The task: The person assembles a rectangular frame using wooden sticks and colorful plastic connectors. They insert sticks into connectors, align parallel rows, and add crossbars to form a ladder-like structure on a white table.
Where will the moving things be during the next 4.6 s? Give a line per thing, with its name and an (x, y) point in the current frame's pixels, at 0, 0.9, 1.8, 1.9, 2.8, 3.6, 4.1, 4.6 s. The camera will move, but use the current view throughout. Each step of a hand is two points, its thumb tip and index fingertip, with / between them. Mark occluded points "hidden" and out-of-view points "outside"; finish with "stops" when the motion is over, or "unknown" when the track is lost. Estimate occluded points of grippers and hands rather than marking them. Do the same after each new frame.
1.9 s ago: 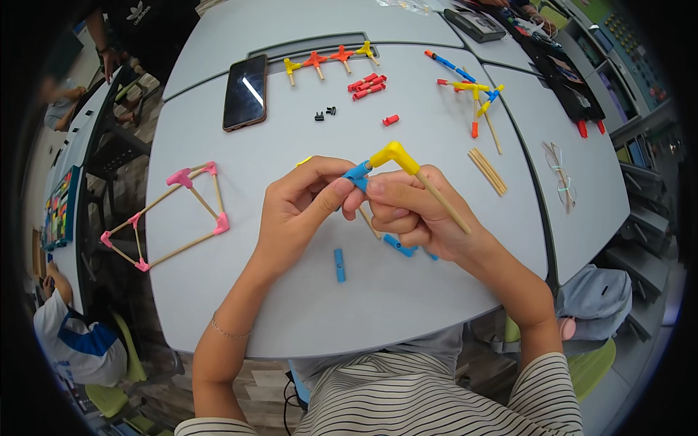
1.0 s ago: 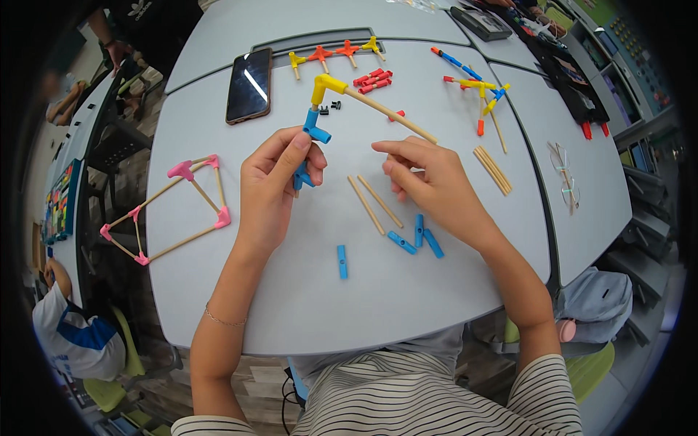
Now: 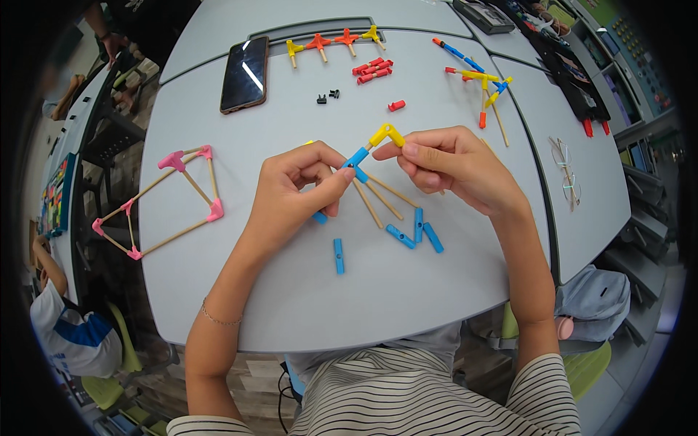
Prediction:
yellow elbow connector: (387, 132) (357, 100) (354, 99) (354, 101) (355, 104) (356, 105) (360, 109) (360, 109)
blue T-connector with short stick: (354, 165) (336, 136) (335, 134) (337, 135) (337, 138) (338, 138) stops
blue T-connector with long stick: (320, 216) (303, 195) (306, 193) (308, 193) stops
wooden stick: (423, 169) (374, 167) hidden hidden hidden hidden hidden hidden
bunch of wooden sticks: (381, 198) (381, 198) (363, 185) (362, 185) (393, 147) (391, 154) stops
left hand: (349, 173)/(344, 175) (328, 140)/(333, 154) (329, 140)/(336, 151) (331, 141)/(338, 152) (330, 142)/(339, 155) (331, 142)/(338, 155) stops
right hand: (402, 144)/(380, 159) (390, 171)/(387, 144) (387, 201)/(379, 184) (393, 202)/(381, 187) (390, 152)/(375, 161) (381, 163)/(367, 156) (376, 160)/(362, 156) (373, 166)/(359, 164)

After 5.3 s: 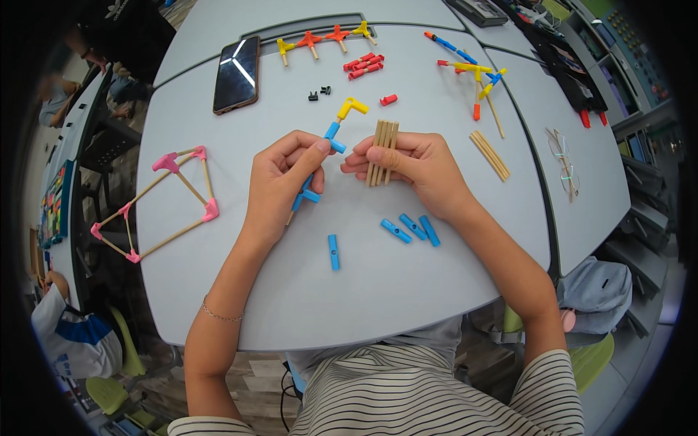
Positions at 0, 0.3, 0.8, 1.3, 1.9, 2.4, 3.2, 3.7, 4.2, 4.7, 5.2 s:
yellow elbow connector: (350, 104) (347, 100) (349, 104) (351, 105) (351, 106) (353, 105) (355, 106) (407, 156) (402, 160) hidden hidden
blue T-connector with short stick: (332, 137) (328, 134) (331, 137) (333, 137) (332, 139) (334, 139) (336, 139) (371, 179) (367, 181) (388, 143) (396, 129)
blue T-connector with long stick: (304, 193) (302, 190) (304, 192) (304, 194) (305, 194) (306, 194) (307, 194) (326, 220) (317, 220) (329, 161) (341, 140)
bunch of wooden sticks: (382, 154) (377, 185) (404, 139) (418, 136) (417, 140) (420, 140) (411, 135) (398, 129) stops
left hand: (327, 143)/(333, 153) (324, 139)/(331, 150) (327, 141)/(334, 152) (327, 141)/(334, 154) (327, 143)/(334, 154) (329, 143)/(335, 153) (330, 144)/(336, 155) (363, 183)/(363, 190) (356, 182)/(364, 187) (313, 132)/(335, 145) (306, 163)/(299, 150)
right hand: (368, 151)/(354, 151) (364, 176)/(350, 185) (389, 138)/(388, 138) (403, 132)/(416, 134) (430, 151)/(452, 151) (443, 150)/(457, 152) (408, 149)/(425, 132) (383, 163)/(381, 176) (380, 172)/(394, 170) (408, 125)/(411, 136) (417, 112)/(419, 125)

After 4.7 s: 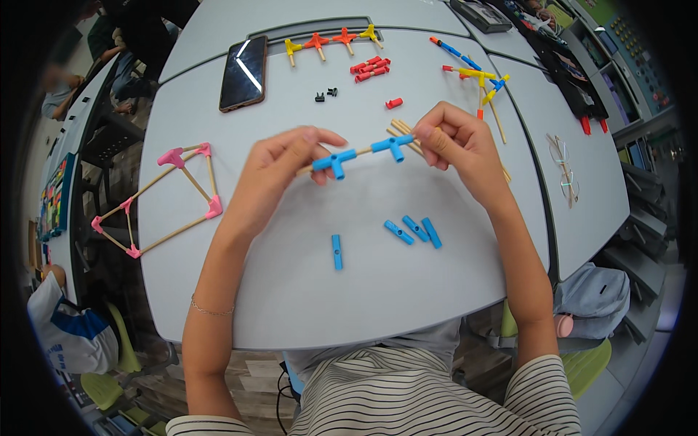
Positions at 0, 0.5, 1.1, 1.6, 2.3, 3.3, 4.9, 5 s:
yellow elbow connector: hidden hidden (401, 168) (392, 166) (393, 148) hidden (384, 140) (384, 140)
blue T-connector with short stick: (394, 145) (401, 132) (367, 181) (366, 176) (312, 131) (296, 153) (385, 167) (385, 166)
blue T-connector with long stick: (335, 161) (347, 142) hidden hidden (283, 194) hidden hidden hidden
left hand: (321, 132)/(341, 146) (311, 163)/(304, 150) (364, 191)/(369, 179) (358, 185)/(365, 172) (313, 129)/(325, 151) (300, 156)/(296, 171) (351, 173)/(349, 163) (349, 173)/(349, 162)
right hand: (414, 128)/(416, 139) (422, 116)/(423, 128) (381, 176)/(391, 165) (397, 153)/(414, 195) (385, 158)/(380, 142) (377, 137)/(391, 130) (383, 163)/(394, 171) (385, 156)/(398, 171)

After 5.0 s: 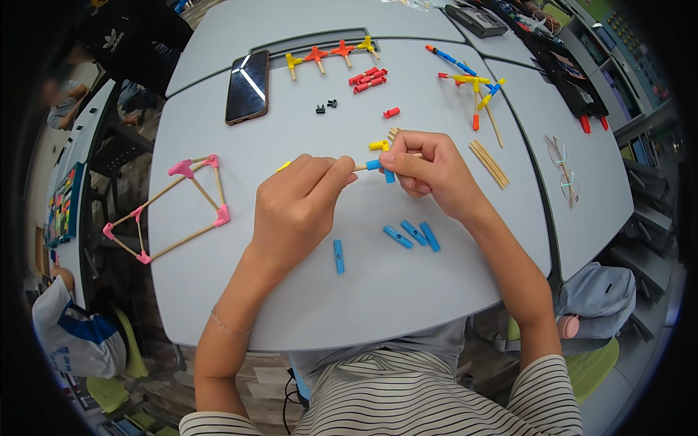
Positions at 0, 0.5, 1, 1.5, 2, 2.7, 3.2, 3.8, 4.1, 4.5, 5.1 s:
yellow elbow connector: (381, 146) (381, 146) (381, 146) (381, 146) (381, 146) (385, 138) (394, 140) (406, 143) (399, 145) stops
yellow elbow connector: (284, 166) hidden hidden hidden (278, 173) (277, 176) (277, 178) (277, 174) (271, 176) stops
blue T-connector with short stick: (382, 167) (409, 117) (387, 137) (368, 165) (367, 176) (363, 161) stops
blue T-connector with long stick: hidden (323, 178) (324, 169) (320, 163) (320, 163) (314, 161) (304, 167) stops
left hand: (347, 175)/(347, 164) (334, 157)/(339, 157) (327, 176)/(339, 156) (300, 158)/(303, 141) (287, 182)/(285, 165) (317, 170)/(315, 158) (277, 149)/(269, 148) (277, 182)/(270, 169) (270, 184)/(258, 177) (277, 156)/(264, 148) (298, 174)/(291, 156)
right hand: (381, 158)/(394, 171) (413, 111)/(409, 119) (393, 135)/(387, 134) (379, 165)/(379, 155) (375, 177)/(380, 165) (402, 150)/(398, 143) (391, 180)/(388, 166) (392, 144)/(395, 132) (414, 117)/(413, 112) stops

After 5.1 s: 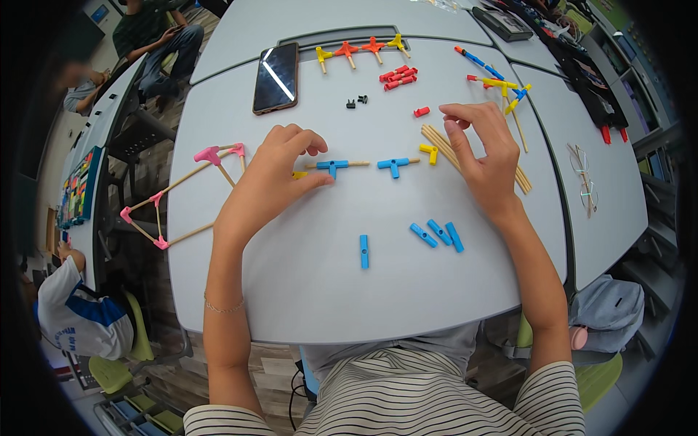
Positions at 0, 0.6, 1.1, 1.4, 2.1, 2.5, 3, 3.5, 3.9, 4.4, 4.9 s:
yellow elbow connector: (299, 174) (298, 175) (297, 176) (336, 190) (379, 200) (375, 173) (378, 182) (373, 182) (375, 182) (379, 174) (371, 166)
blue T-connector with long stick: (333, 166) (363, 157) (416, 144) (408, 159) (410, 154) (416, 162) (404, 176) (399, 178) (402, 177) (406, 165) (401, 159)
left hand: (326, 173)/(319, 155) (350, 180)/(354, 152) (306, 182)/(296, 162) (332, 177)/(320, 168) (381, 211)/(380, 197) (389, 181)/(372, 170) (384, 191)/(374, 184) (382, 191)/(370, 186) (384, 192)/(374, 182) (372, 165)/(378, 182) (363, 155)/(373, 174)
right hand: (448, 124)/(446, 113) (422, 149)/(417, 134) (427, 143)/(418, 145) (416, 156)/(411, 156) (419, 152)/(415, 154) (422, 159)/(424, 161) (407, 175)/(414, 176) (403, 177)/(410, 178) (405, 170)/(413, 179) (412, 159)/(416, 169) (423, 138)/(407, 153)

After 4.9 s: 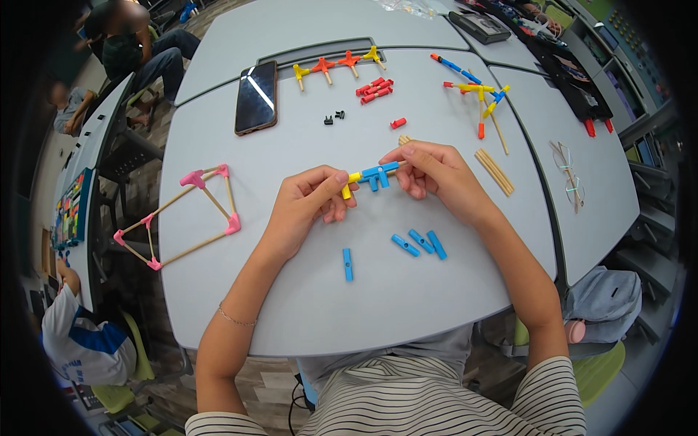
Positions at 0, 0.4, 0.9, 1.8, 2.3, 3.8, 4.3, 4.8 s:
yellow elbow connector: hidden hidden hidden hidden hidden (405, 167) (422, 145) (415, 150)
yellow elbow connector: (349, 182) (351, 184) (333, 196) (317, 193) (319, 185) (303, 174) (304, 175) (308, 180)
blue T-connector with short stick: (371, 180) (371, 180) (371, 180) (395, 151) (402, 154) (382, 148) (383, 151) (385, 157)
blue T-connector with long stick: (380, 172) (380, 177) (368, 187) (341, 159) (351, 173) (338, 162) (340, 164) (342, 169)
left hand: (342, 171)/(353, 188) (341, 169)/(355, 187) (361, 190)/(362, 192) (329, 165)/(341, 169) (344, 179)/(349, 177) (326, 163)/(336, 162) (327, 166)/(336, 165) (330, 171)/(338, 169)
right hand: (400, 150)/(385, 165) (386, 174)/(387, 180) (384, 172)/(378, 175) (389, 165)/(386, 151) (396, 162)/(389, 152) (408, 171)/(413, 162) (418, 152)/(417, 143) (415, 156)/(413, 146)

